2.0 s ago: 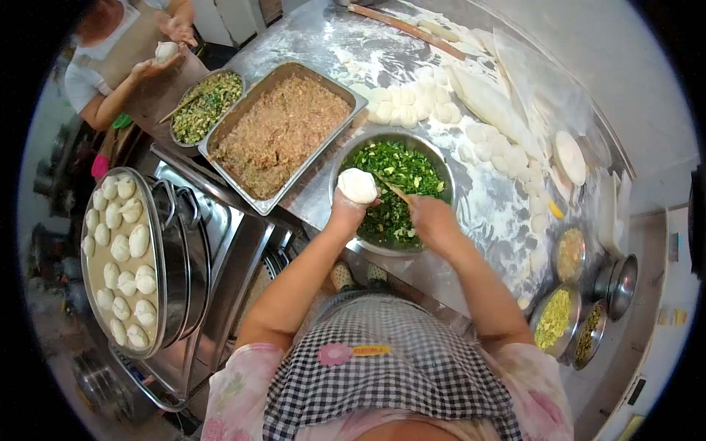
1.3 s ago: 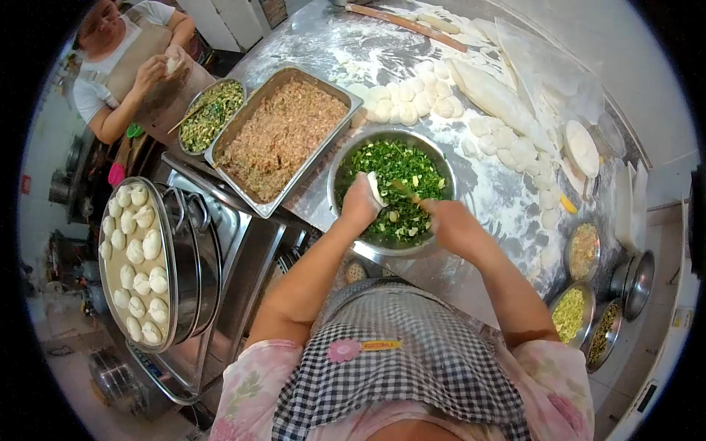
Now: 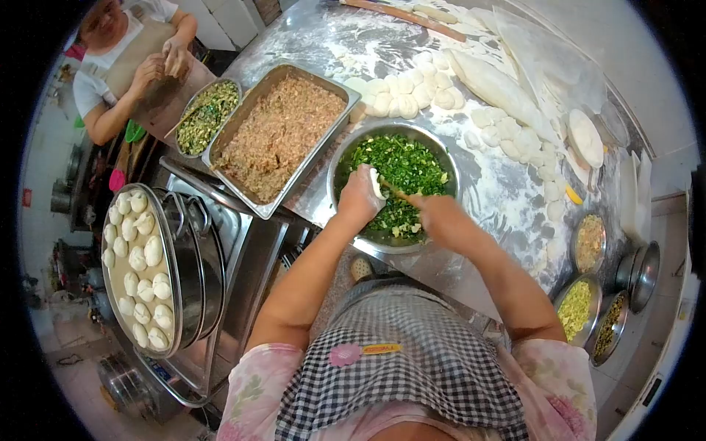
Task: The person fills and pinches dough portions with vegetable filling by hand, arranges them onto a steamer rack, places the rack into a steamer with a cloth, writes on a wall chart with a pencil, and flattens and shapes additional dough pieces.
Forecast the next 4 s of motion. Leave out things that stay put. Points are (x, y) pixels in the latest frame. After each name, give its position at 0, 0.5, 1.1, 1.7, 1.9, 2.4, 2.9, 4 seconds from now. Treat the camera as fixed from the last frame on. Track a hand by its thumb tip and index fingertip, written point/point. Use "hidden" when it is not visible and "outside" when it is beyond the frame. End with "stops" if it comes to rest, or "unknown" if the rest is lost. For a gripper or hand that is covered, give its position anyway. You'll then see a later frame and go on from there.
wooden filling spatula: (398, 192) (389, 191) (418, 162) (394, 198) (410, 173) (424, 190) (440, 195) (440, 195)
white dough bun: (374, 184) (366, 177) (379, 189) (366, 196) (357, 187) (354, 179) (383, 194) (345, 251)
left hand: (383, 196)/(368, 172) (380, 187)/(368, 164) (394, 197)/(387, 164) (388, 209)/(388, 180) (377, 197)/(370, 175) (371, 183)/(363, 164) (400, 193)/(390, 174) (347, 223)/(357, 223)
right hand: (427, 214)/(414, 200) (426, 216)/(410, 195) (411, 202)/(403, 188) (439, 217)/(412, 200) (454, 199)/(430, 179) (445, 196)/(434, 185) (411, 184)/(404, 174) (420, 190)/(403, 179)

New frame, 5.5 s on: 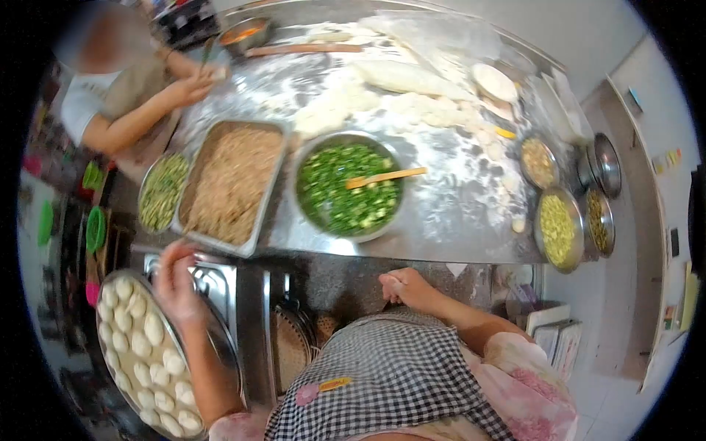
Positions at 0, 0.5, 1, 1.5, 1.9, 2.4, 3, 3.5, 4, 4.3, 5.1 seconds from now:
wooden filling spatula: (386, 176) (386, 176) (386, 176) (386, 176) (386, 176) (386, 176) (383, 176) (376, 189) (366, 175) (365, 189) (369, 172)
white dough bun: hidden (496, 140) (465, 206) (468, 201) (465, 198) (448, 202) (396, 220) (307, 200) (318, 181) (337, 189) (332, 191)
left hand: (184, 258)/(181, 243) (503, 160)/(504, 152) (466, 216)/(465, 199) (487, 202)/(478, 177) (474, 202)/(458, 182) (446, 207)/(432, 205) (414, 216)/(411, 205) (315, 190)/(317, 189) (330, 175)/(325, 172) (348, 190)/(331, 185) (343, 195)/(324, 184)
right hand: (382, 281)/(386, 293) (532, 258)/(527, 265) (511, 233)/(508, 238) (508, 252)/(503, 255) (510, 250)/(505, 250) (503, 233)/(496, 232) (412, 182)/(412, 173) (399, 185)/(383, 183) (383, 182)/(376, 177) (376, 193)/(363, 184) (392, 172)/(375, 168)

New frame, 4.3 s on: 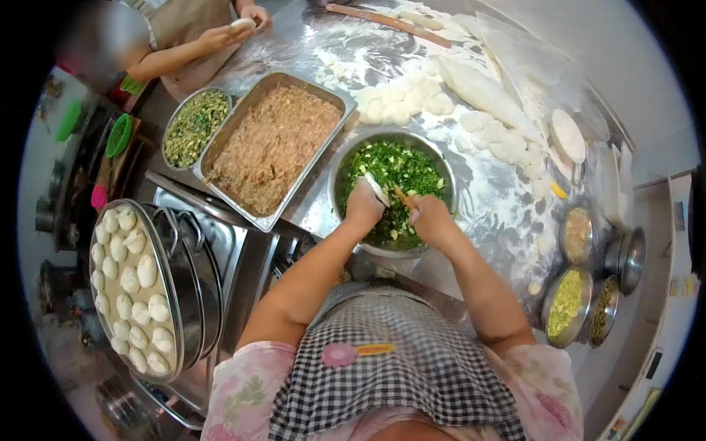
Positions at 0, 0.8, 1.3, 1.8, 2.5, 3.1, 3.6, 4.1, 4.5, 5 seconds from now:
wooden filling spatula: (405, 200) (415, 185) (407, 191) (383, 197) (415, 165) (395, 194) hidden hidden hidden hidden
white dough bun: (376, 190) (367, 193) (368, 195) (368, 182) (377, 200) (370, 188) (365, 189) (383, 207) (382, 201) (385, 218)
left hand: (387, 196)/(371, 183) (381, 200)/(365, 182) (373, 201)/(361, 176) (383, 189)/(369, 164) (388, 229)/(390, 174) (385, 208)/(387, 181) (389, 196)/(382, 175) (420, 243)/(408, 162) (408, 223)/(408, 188) (411, 228)/(406, 168)
right hand: (416, 216)/(406, 199) (441, 201)/(425, 187) (425, 202)/(419, 202) (408, 226)/(398, 207) (391, 208)/(392, 186) (431, 218)/(406, 205) (399, 199)/(392, 186) (418, 215)/(410, 190) (413, 224)/(398, 212) (418, 222)/(404, 213)

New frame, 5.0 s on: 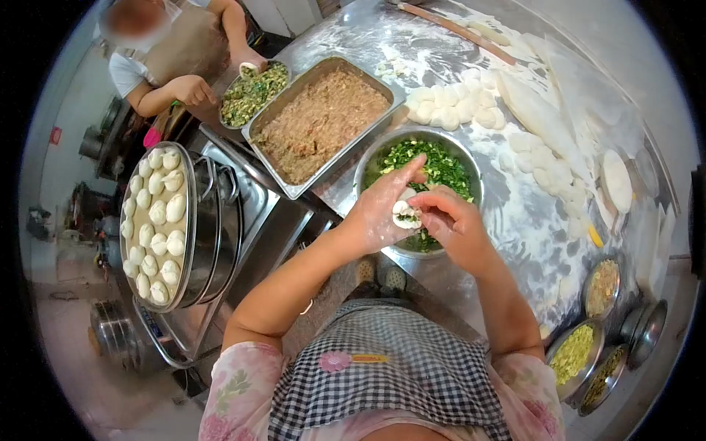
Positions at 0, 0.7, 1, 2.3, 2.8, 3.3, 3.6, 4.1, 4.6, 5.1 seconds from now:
white dough bun: (407, 214) (335, 227) (193, 237) (187, 246) (187, 246) (187, 246) hidden hidden hidden hidden
stainless steel cart: (232, 265) (232, 265) (232, 265) (232, 265) (232, 265) (232, 265) (232, 265) (232, 265) (188, 293) (204, 288)
left hand: (421, 224)/(426, 161) (284, 208)/(305, 222) (143, 241)/(156, 237) (99, 284)/(102, 289) (166, 397)/(168, 398) (212, 397)/(211, 397) (213, 394)/(214, 394) (210, 403)/(211, 404) (181, 384)/(182, 385) (165, 401)/(167, 401)
right hand: (428, 219)/(415, 206) (414, 210)/(410, 198) (327, 271)/(322, 267) (354, 173)/(342, 142) (131, 268)/(120, 259) (126, 263)/(121, 253) (120, 245)/(114, 234) (124, 243)/(118, 238) (134, 326)/(128, 306) (147, 334)/(144, 323)

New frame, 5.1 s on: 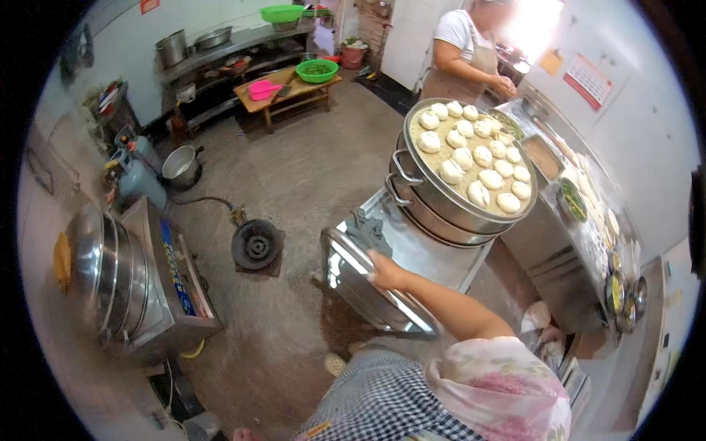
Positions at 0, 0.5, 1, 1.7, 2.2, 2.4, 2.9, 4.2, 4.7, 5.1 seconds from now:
round perforated steamer rack: (471, 159) (471, 159) (471, 159) (471, 159) (469, 167) (470, 180) (472, 170) stops
stainless steel cart: (430, 243) (428, 257) stops
white dough bun: (463, 158) (463, 158) (459, 143) (465, 126) (465, 126) (465, 126) (465, 126) (473, 185) (474, 204) (474, 204)
left hand: (246, 429)/(248, 430) (218, 321)/(219, 327) (206, 253)/(205, 256) (277, 154)/(275, 157) (377, 122)/(378, 126) (389, 124)/(389, 128) (392, 126)/(391, 129) (370, 137)/(370, 140) (379, 135)/(378, 138) (468, 110)/(469, 120)
right hand: (368, 276)/(365, 257) (440, 189)/(439, 185) (470, 147)/(471, 146) (442, 239)/(443, 244) (435, 212)/(431, 208) (462, 252)/(454, 243) (510, 194)/(519, 202) (469, 165)/(474, 163) (509, 183)/(524, 178) (461, 271)/(463, 271)

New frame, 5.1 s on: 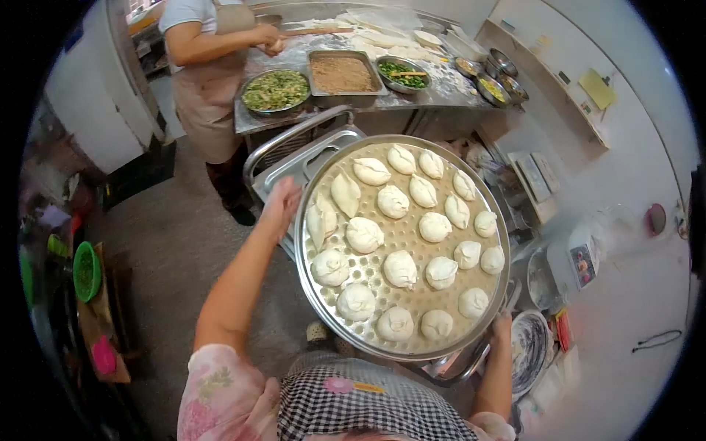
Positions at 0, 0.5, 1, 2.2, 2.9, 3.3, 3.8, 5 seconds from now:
round perforated steamer rack: (402, 246) (412, 253) (435, 292) (412, 284) (396, 283) (394, 277) (393, 268) (397, 273)
yellow cloth mitt: hidden hidden hidden hidden hidden (62, 329) (89, 347) (131, 433)
left hand: (289, 180)/(296, 181) (282, 155)/(306, 168) (264, 352)/(289, 335) (284, 369)/(299, 347) outside unknown
right hand: (491, 309)/(490, 305) (514, 284)/(510, 284) (522, 217)/(516, 218) (487, 212)/(483, 213) (477, 221)/(468, 222) (493, 221)/(486, 221) (497, 218)/(493, 215) (500, 219)/(493, 218)

